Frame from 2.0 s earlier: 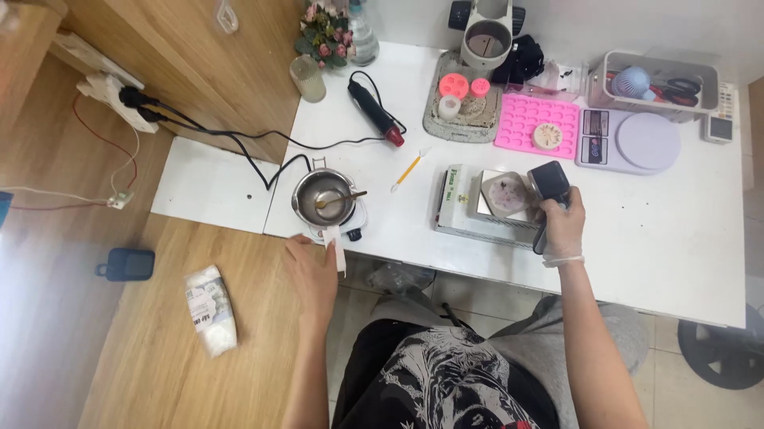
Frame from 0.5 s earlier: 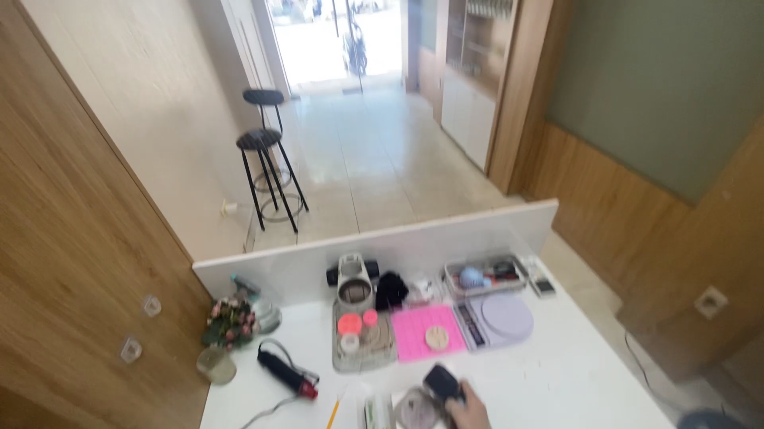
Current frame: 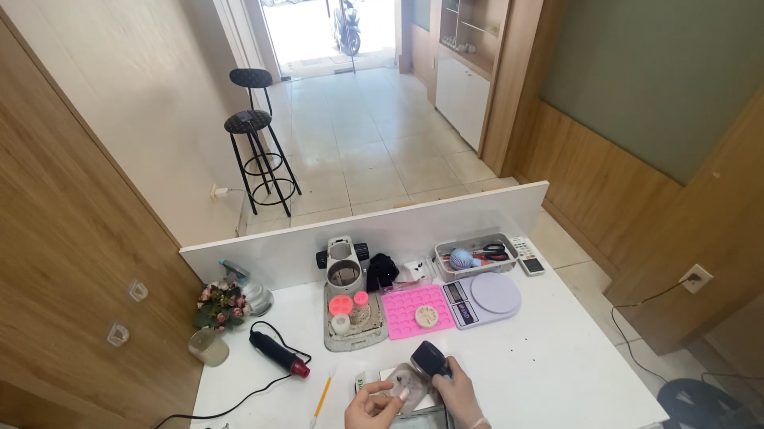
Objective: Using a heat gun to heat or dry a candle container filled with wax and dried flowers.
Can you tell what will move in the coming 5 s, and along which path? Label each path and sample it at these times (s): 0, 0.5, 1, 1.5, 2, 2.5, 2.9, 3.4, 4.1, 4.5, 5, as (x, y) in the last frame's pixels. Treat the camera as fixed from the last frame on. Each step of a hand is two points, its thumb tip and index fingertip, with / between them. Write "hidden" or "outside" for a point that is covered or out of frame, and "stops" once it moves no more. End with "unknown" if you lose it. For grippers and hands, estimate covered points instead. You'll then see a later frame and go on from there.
left hand: (401, 400)/(391, 385) (398, 394)/(370, 372) (412, 418)/(379, 373) (420, 411)/(386, 369) (418, 404)/(389, 362) (420, 399)/(386, 360) (414, 404)/(384, 368) (387, 388)/(380, 390) (370, 422)/(370, 428) outside (390, 402)/(385, 402)

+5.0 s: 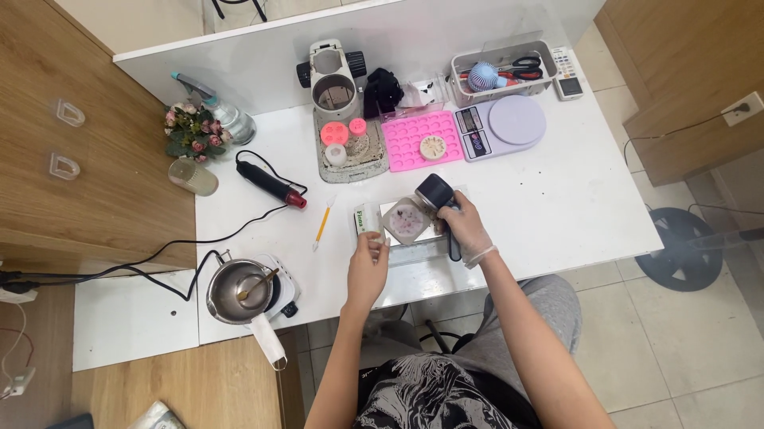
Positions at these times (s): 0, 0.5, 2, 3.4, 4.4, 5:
left hand: (386, 242)/(382, 241) (390, 215)/(394, 233) (386, 218)/(386, 238) (388, 217)/(387, 240) (374, 217)/(385, 236) (384, 220)/(368, 215)

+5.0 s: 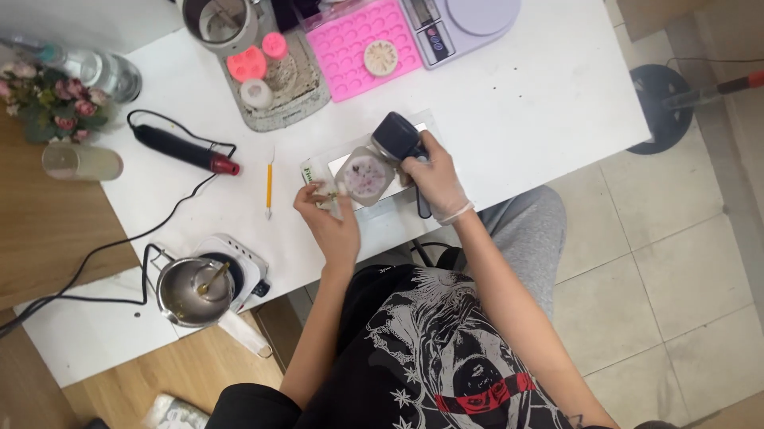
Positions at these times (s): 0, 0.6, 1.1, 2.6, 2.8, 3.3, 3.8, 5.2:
left hand: (341, 191)/(321, 187) (396, 213)/(367, 194) (404, 220)/(375, 198) (389, 231)/(363, 219) (387, 232)/(363, 220) (378, 218)/(334, 191) (385, 209)/(331, 175) (371, 207)/(334, 162)

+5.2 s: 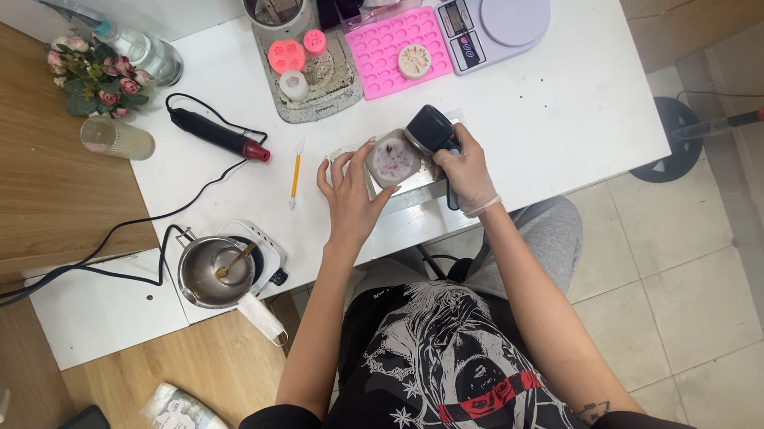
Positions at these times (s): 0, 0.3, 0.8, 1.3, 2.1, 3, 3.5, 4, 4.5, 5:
left hand: (398, 191)/(368, 143) (396, 189)/(364, 142) (421, 196)/(363, 149) (406, 195)/(367, 137) (407, 195)/(373, 138) stops

